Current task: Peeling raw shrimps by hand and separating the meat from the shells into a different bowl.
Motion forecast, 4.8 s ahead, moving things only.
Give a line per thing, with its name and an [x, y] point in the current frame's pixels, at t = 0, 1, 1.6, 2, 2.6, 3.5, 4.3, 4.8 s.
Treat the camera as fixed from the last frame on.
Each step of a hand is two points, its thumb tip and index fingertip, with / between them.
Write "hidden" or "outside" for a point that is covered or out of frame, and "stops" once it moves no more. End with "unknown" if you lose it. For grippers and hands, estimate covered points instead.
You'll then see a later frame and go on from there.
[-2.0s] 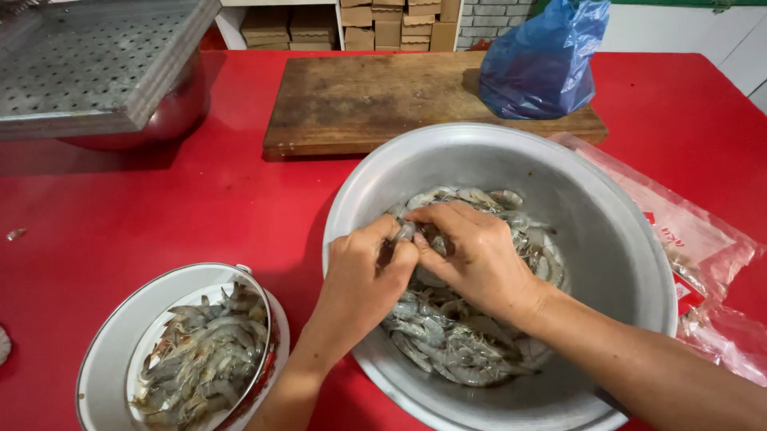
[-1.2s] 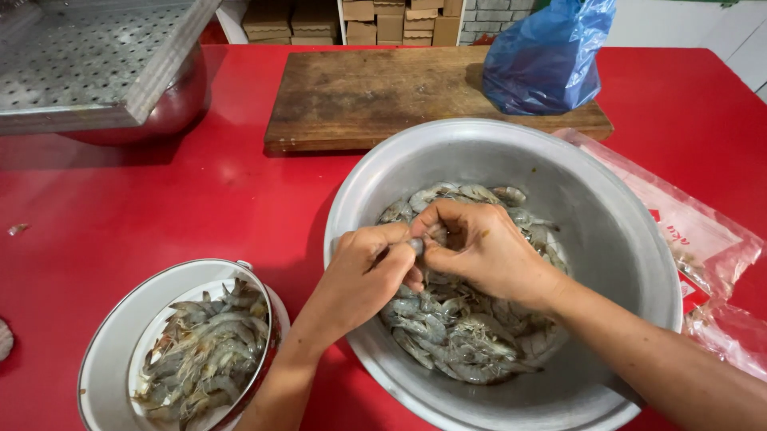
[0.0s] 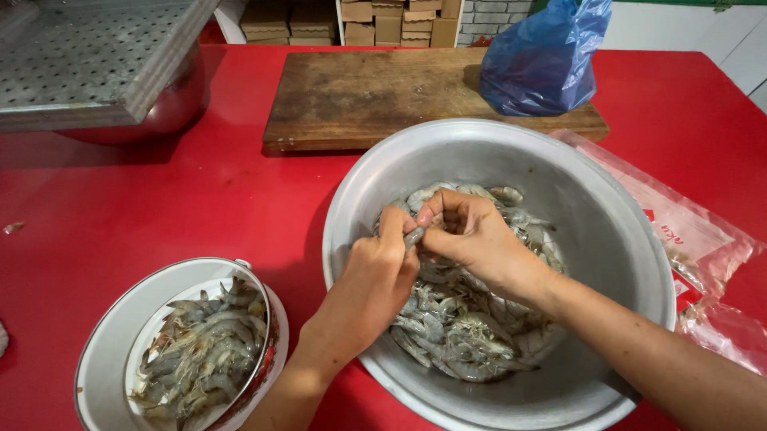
raw grey shrimp: [413, 236] [407, 235] [409, 234] [407, 232] [404, 223] [421, 220] [376, 203] hidden
left hand: [414, 254]/[414, 240] [411, 220]/[409, 220] [418, 240]/[410, 230] [402, 241]/[403, 245] [388, 224]/[397, 242] [408, 239]/[403, 241] [355, 207]/[376, 209] unknown
right hand: [413, 233]/[417, 225] [428, 236]/[428, 231] [415, 236]/[421, 226] [417, 243]/[419, 232] [427, 204]/[416, 224] [413, 235]/[413, 240] [428, 257]/[432, 266] outside

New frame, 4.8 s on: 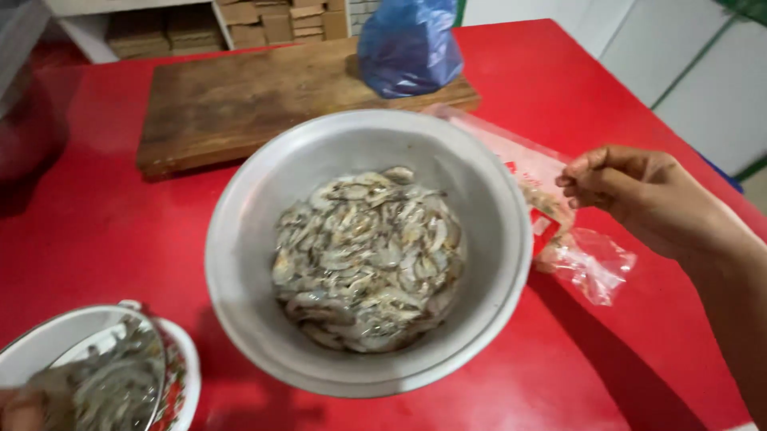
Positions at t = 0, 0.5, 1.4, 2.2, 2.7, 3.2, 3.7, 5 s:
raw grey shrimp: hidden hidden hidden hidden [326, 207] [280, 229] [275, 256] [283, 250]
right hand: [582, 176]/[573, 176] [522, 212]/[517, 201] [529, 210]/[532, 206] [360, 205]/[352, 208] [327, 215]/[330, 205] [293, 261]/[273, 213] [278, 254]/[273, 244] [297, 238]/[294, 240]

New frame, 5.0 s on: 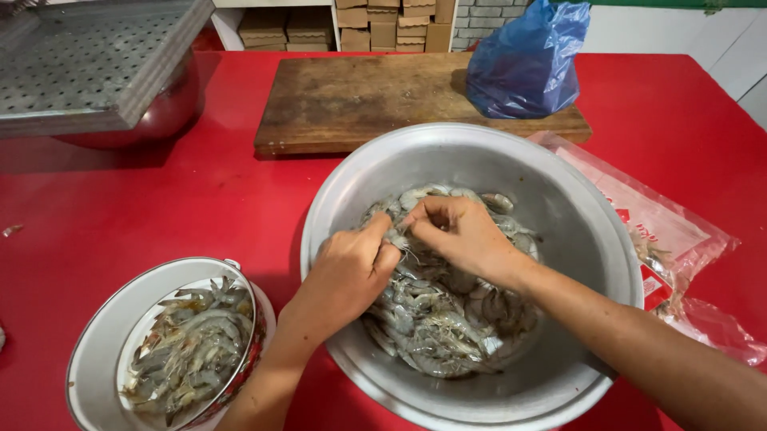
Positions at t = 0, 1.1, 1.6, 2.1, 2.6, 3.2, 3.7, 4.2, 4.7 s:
raw grey shrimp: [397, 235] [401, 227] [395, 226] [399, 229] [386, 227] [383, 230] [383, 232] [381, 234] [384, 262]
left hand: [387, 246]/[386, 247] [389, 236]/[391, 233] [397, 238]/[394, 230] [401, 240]/[404, 234] [394, 236]/[389, 230] [390, 243]/[396, 235] [388, 243]/[396, 238] [406, 242]/[399, 242] [398, 269]/[387, 267]
right hand: [411, 228]/[407, 229] [409, 235]/[403, 223] [411, 233]/[409, 225] [409, 233]/[407, 224] [407, 241]/[407, 223] [405, 241]/[404, 227] [405, 244]/[406, 234] [395, 239]/[396, 225] [417, 246]/[426, 239]

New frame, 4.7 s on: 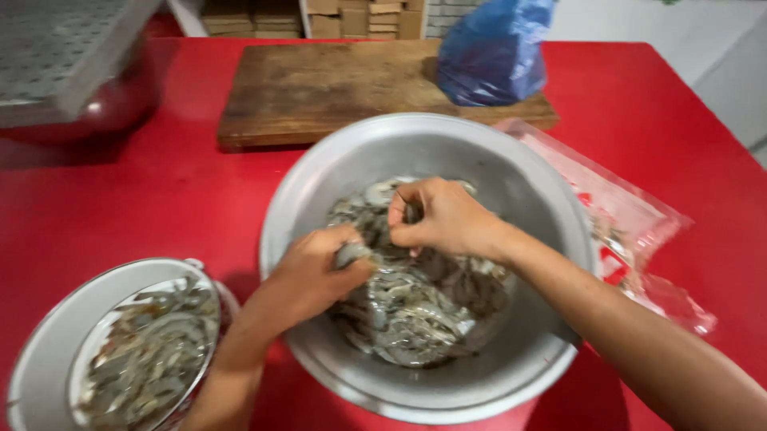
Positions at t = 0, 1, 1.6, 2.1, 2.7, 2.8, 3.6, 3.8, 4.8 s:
raw grey shrimp: hidden hidden [404, 273] [384, 235] [373, 242] [371, 239] [372, 239] [373, 239] [377, 235]
left hand: [369, 261]/[358, 259] [431, 361]/[428, 356] [405, 282]/[388, 296] [385, 248]/[382, 250] [370, 252]/[375, 256] [370, 250]/[375, 243] [364, 252]/[378, 233] [366, 252]/[382, 249] [367, 248]/[378, 251]
right hand: [388, 237]/[397, 229] [628, 249]/[616, 239] [691, 252]/[699, 236] [401, 247]/[391, 226] [383, 246]/[388, 245] [378, 250]/[381, 239] [371, 258]/[371, 226] [386, 251]/[376, 226] [396, 241]/[381, 223]

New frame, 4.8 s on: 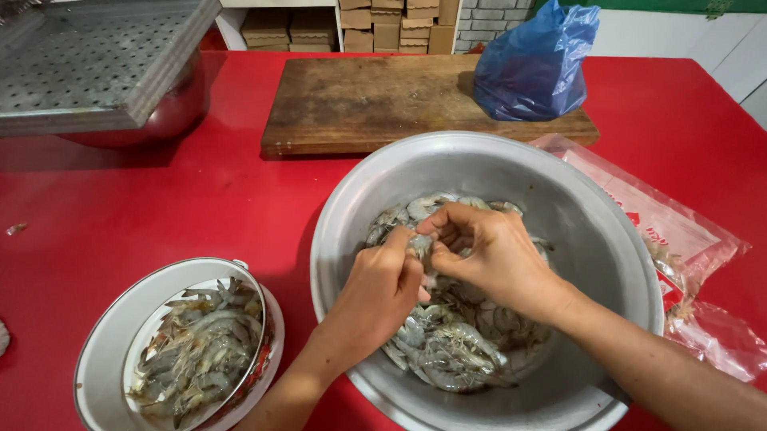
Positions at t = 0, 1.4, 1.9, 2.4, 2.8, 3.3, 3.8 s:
left hand: [411, 259]/[421, 263] [422, 249]/[417, 246] [414, 256]/[413, 256] [419, 257]/[419, 266] [420, 258]/[416, 263] [419, 257]/[409, 266] [416, 259]/[412, 272]
right hand: [440, 253]/[425, 235] [435, 235]/[433, 224] [433, 239]/[428, 230] [433, 245]/[431, 237] [431, 252]/[437, 242] [429, 254]/[431, 246] [439, 255]/[437, 240]

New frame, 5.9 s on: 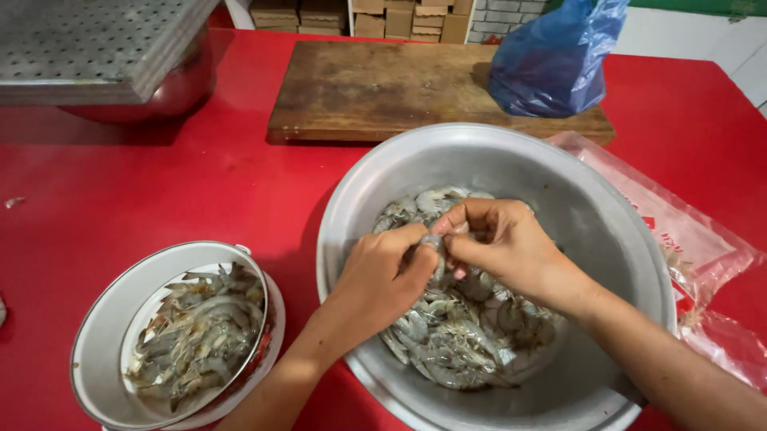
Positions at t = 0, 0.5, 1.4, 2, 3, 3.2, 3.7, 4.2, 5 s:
raw grey shrimp: [433, 247] [440, 236] [435, 233] [421, 223] [156, 316] [169, 314] hidden hidden hidden
left hand: [430, 250]/[417, 269] [452, 260]/[430, 247] [424, 232]/[428, 251] [403, 218]/[414, 239] [163, 319]/[161, 302] [164, 306]/[165, 302] [315, 295]/[310, 283] [398, 203]/[398, 212] [396, 206]/[405, 204]
right hand: [448, 246]/[436, 239] [449, 232]/[448, 230] [439, 236]/[444, 221] [445, 231]/[434, 217] outside [737, 302]/[729, 294] [674, 258]/[690, 269] [736, 255]/[723, 221] [411, 266]/[416, 247]

